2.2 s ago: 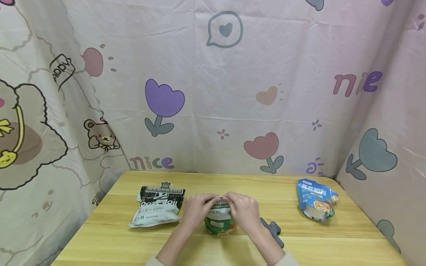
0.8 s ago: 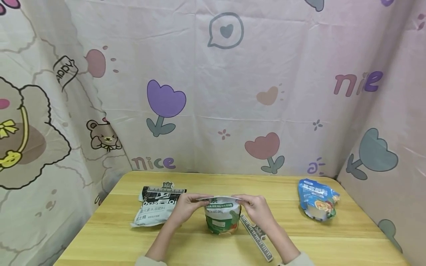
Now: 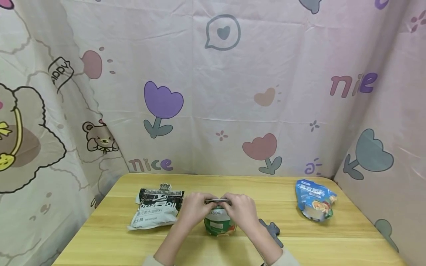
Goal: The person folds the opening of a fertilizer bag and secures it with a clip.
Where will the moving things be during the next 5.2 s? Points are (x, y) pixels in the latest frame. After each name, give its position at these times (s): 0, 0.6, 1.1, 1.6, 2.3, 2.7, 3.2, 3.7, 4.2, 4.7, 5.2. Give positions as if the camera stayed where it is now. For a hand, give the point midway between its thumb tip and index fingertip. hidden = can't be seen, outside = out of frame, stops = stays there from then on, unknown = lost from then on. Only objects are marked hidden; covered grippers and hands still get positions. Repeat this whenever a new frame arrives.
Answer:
left hand: (214, 204) (215, 203) (213, 206) (213, 205) (209, 206) (208, 205) (209, 206) (214, 202) (212, 202) (209, 201) (204, 201)
right hand: (216, 205) (218, 204) (219, 205) (219, 205) (223, 205) (223, 205) (221, 205) (220, 202) (223, 202) (226, 201) (230, 201)

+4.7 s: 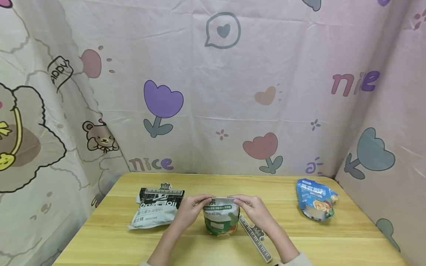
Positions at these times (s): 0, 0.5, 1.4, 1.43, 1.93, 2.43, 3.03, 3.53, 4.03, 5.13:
black bag clip: (275, 228) (275, 228) (270, 233) (270, 233) (273, 232) (274, 230) (262, 184) (245, 184) (237, 184) (224, 192)
right hand: (227, 201) (230, 200) (273, 228) (273, 229) (274, 229) (271, 223) (267, 186) (250, 186) (242, 187) (226, 191)

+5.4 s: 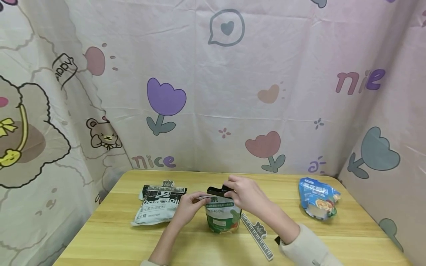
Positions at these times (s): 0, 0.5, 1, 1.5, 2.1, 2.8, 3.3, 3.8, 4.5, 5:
black bag clip: (219, 192) (214, 196) (220, 196) (224, 195) (224, 190) (221, 181) (219, 189) stops
left hand: (207, 200) (207, 201) (207, 199) (209, 217) (208, 213) (209, 210) (208, 209) (207, 210) (210, 202) (259, 202)
right hand: (221, 191) (218, 198) (218, 197) (236, 211) (230, 211) (223, 209) (218, 210) (220, 209) (250, 203) unknown

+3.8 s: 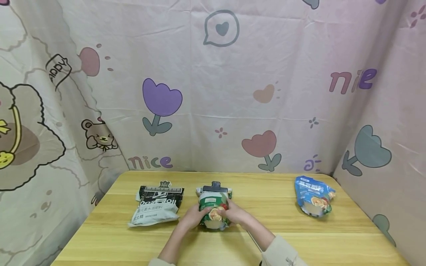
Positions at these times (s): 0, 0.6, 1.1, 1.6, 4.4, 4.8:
blue fertilizer bag: (314, 197) (314, 197) (314, 197) (317, 197) (301, 201) (300, 202)
left hand: (204, 210) (207, 201) (255, 201) (290, 212) (283, 192) (282, 193)
right hand: (217, 208) (247, 201) unknown

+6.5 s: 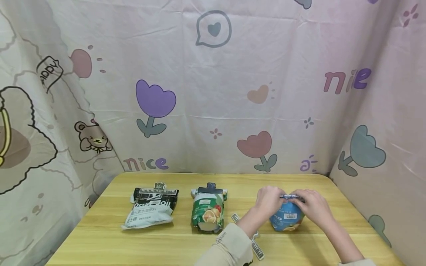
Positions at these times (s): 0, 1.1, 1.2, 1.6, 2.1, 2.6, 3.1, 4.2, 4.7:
piano-key patterned clip: (252, 239) (252, 239) (252, 239) (252, 239) (252, 239) (252, 239) (252, 239) (259, 242) (292, 247)
right hand: (289, 202) (292, 199) (293, 200) (298, 201) (298, 205) (297, 204) (294, 203) (253, 233) (289, 247)

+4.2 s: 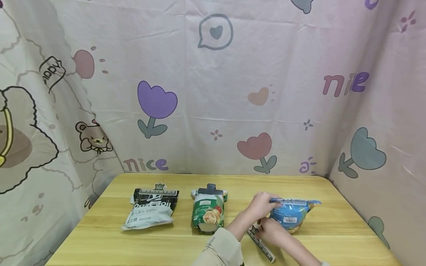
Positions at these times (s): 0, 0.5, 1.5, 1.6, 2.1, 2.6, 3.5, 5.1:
piano-key patterned clip: (260, 242) (293, 247) (318, 186) (318, 186) (302, 193) (289, 199) (297, 199) (296, 198)
right hand: (254, 234) (289, 247) (326, 191) (326, 191) (308, 195) (296, 200) (315, 206) (306, 210)

